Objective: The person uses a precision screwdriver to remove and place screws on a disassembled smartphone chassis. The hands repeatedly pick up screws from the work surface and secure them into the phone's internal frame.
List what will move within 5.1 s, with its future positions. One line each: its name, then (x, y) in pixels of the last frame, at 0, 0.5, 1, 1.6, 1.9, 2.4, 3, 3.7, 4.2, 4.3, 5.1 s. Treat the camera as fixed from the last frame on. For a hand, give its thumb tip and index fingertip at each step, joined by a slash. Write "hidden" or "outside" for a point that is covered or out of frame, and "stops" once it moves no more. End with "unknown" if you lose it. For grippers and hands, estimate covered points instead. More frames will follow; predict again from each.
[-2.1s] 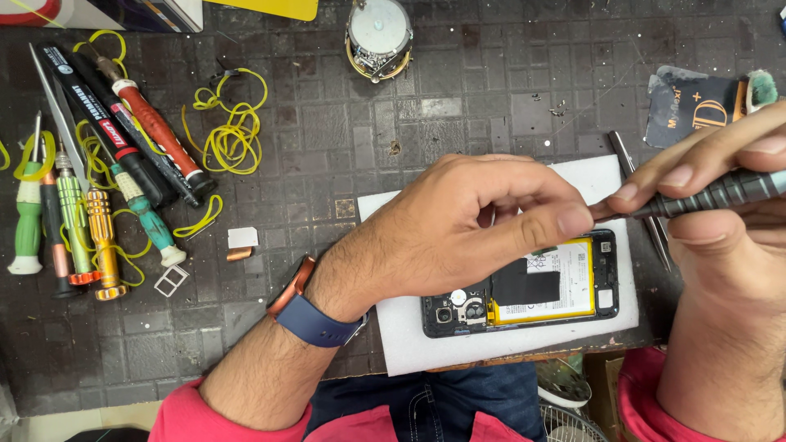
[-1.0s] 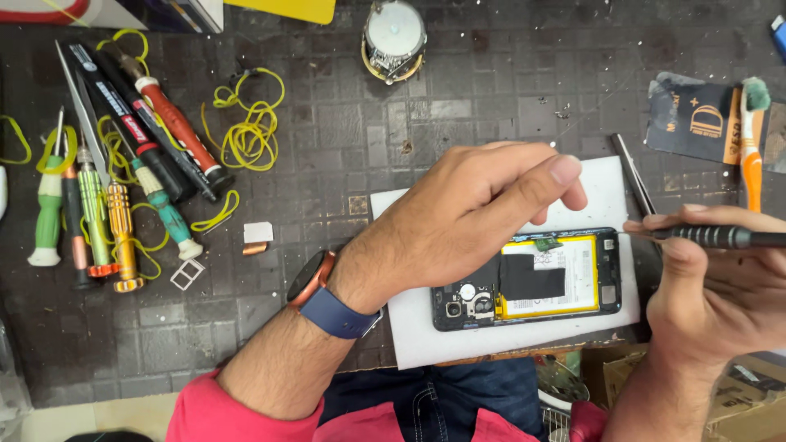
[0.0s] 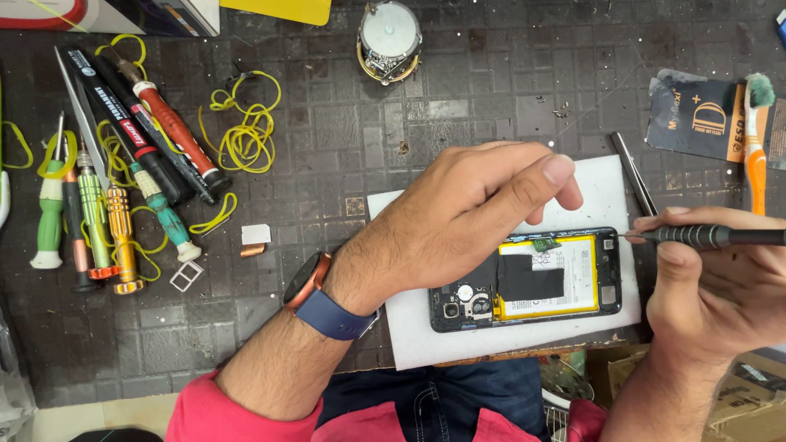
right hand: (669, 227)/(687, 219) (670, 244)/(685, 234) (726, 280)/(709, 249) (731, 284)/(725, 246) (723, 278)/(729, 239) (692, 253)/(717, 238) (684, 255)/(719, 243) (678, 247)/(707, 230) (676, 239)/(693, 231) (668, 240)/(692, 235) (669, 240)/(688, 240)

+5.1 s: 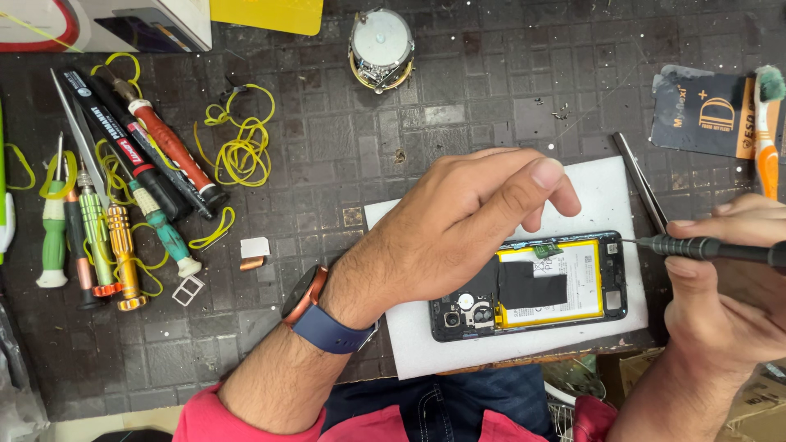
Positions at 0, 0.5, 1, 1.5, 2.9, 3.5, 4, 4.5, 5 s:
dark grey precision screwdriver: (716, 249) (716, 252) (716, 249) (719, 251) (609, 88) (568, 95) (611, 90) (639, 188) (653, 199)
left hand: (561, 165)/(568, 211) (565, 163)/(562, 211) (565, 164)/(562, 212) (565, 155)/(564, 207) (518, 124)/(550, 191) (526, 119)/(554, 191) (537, 138)/(552, 169) (548, 154)/(558, 165) (549, 176)/(553, 171)
right hand: (677, 243)/(697, 242) (656, 232)/(694, 234) (650, 239)/(702, 236) (661, 243)/(705, 241) (570, 93)/(576, 75) (539, 99)/(555, 91) (589, 103)/(604, 114) (565, 157)/(594, 143) (564, 170)/(589, 152)

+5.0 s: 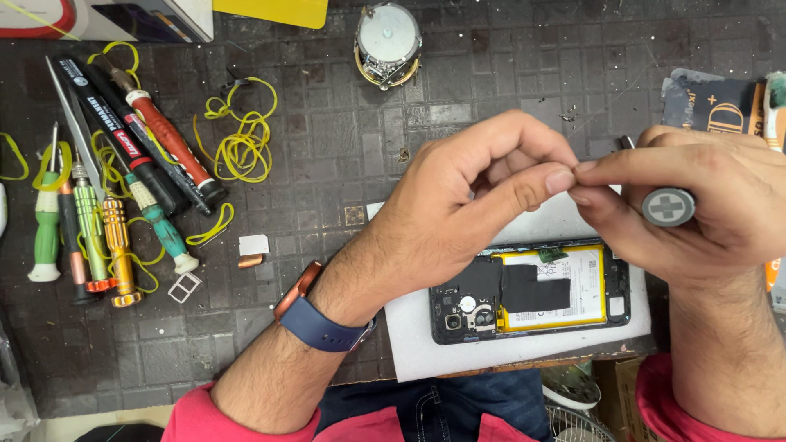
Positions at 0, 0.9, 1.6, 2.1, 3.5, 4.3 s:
dark grey precision screwdriver: (664, 205) hidden (715, 195) (713, 187) (705, 193) (713, 210)
left hand: (562, 179)/(564, 174) (541, 160)/(510, 235) (566, 219)/(569, 253) (566, 223)/(551, 259) (568, 226)/(562, 257) (554, 213)/(561, 254)
right hand: (575, 174)/(601, 156) (752, 172)/(707, 162) (716, 197)/(733, 174) (669, 205)/(719, 155) (677, 209)/(723, 181) (652, 232)/(680, 192)

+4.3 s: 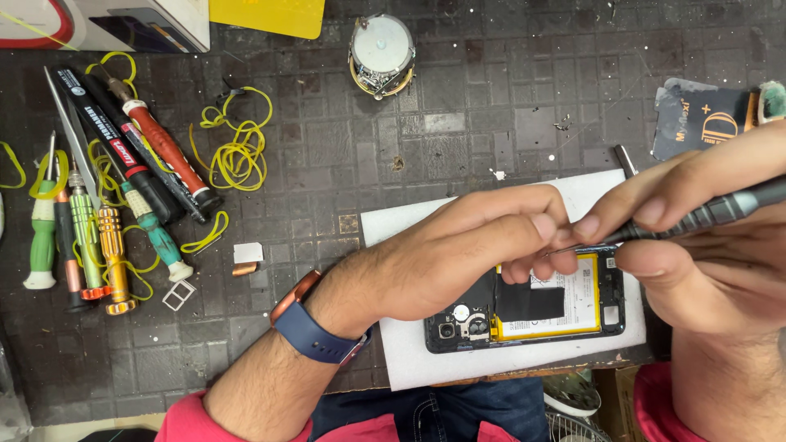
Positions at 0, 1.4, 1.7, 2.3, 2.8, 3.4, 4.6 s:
dark grey precision screwdriver: (700, 217) (750, 307) (739, 305) (733, 331) (729, 315) (724, 323) (723, 322)
left hand: (544, 220)/(553, 261) (527, 169)/(572, 219) (528, 170)/(570, 220) (529, 170)/(571, 223) (530, 172)/(572, 221) (529, 170)/(572, 222) (539, 167)/(575, 224)
right hand: (640, 239)/(668, 199) (700, 296)/(774, 285) (681, 300)/outside (718, 347)/outside (750, 363)/outside (734, 405)/outside (700, 336)/(731, 320)

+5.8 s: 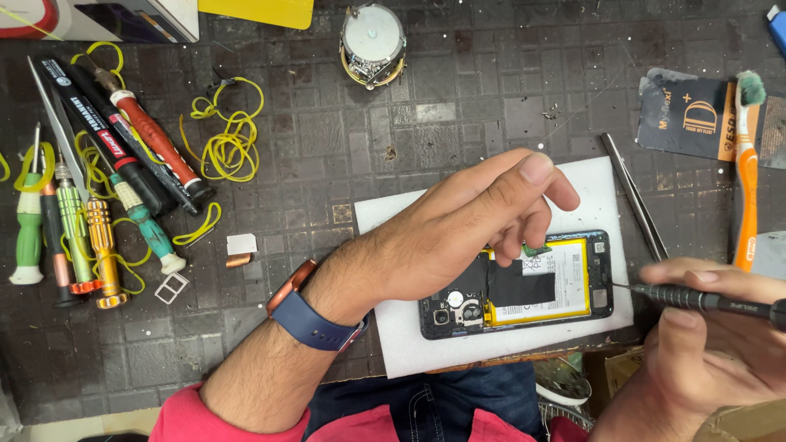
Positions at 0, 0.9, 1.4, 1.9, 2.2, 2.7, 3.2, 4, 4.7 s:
dark grey precision screwdriver: (707, 300) (706, 304) (711, 303) (742, 275) (682, 13) (616, 55) (667, 41) (757, 60) (725, 257)
left hand: (537, 149)/(567, 210) (535, 149)/(566, 210) (534, 147)/(566, 209) (537, 185)/(563, 213) (542, 232)/(557, 223) (539, 235)/(554, 226) (539, 235)/(553, 226) (537, 236)/(555, 224) (556, 230)/(557, 228)
right hand: (676, 292)/(730, 275) (684, 290)/(748, 283) (685, 298)/(757, 298) (715, 274)/outside (667, 83)/(747, 32) (598, 77)/(669, 36) (659, 61)/(663, 38) (770, 75)/(763, 64) (673, 238)/(683, 245)

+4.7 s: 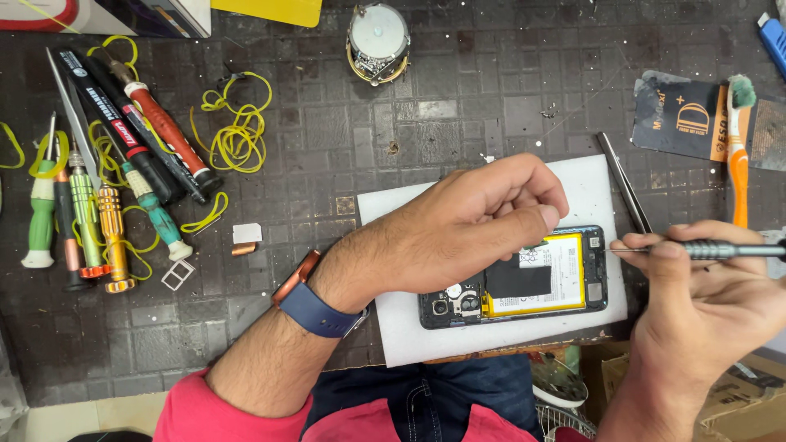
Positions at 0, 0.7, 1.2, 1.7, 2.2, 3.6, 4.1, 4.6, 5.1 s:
dark grey precision screwdriver: (716, 250) (709, 252) (706, 263) (686, 268) (687, 250) (692, 261) (693, 266) (695, 265) (702, 270)
left hand: (553, 220)/(554, 220) (554, 220)/(552, 220) (555, 220)/(553, 217) (554, 220)/(552, 220) (555, 218)/(554, 217) (555, 220)/(553, 217) (559, 217)/(557, 219) (563, 210)/(554, 220) (566, 205)/(557, 225)
right hand: (666, 232)/(676, 239) (660, 238)/(670, 242) (660, 241)/(677, 249) (683, 254)/(725, 244) (673, 262)/(741, 237) (696, 256)/(717, 241) (687, 274)/(730, 268) (675, 270)/(743, 272) (666, 268)/(755, 280)

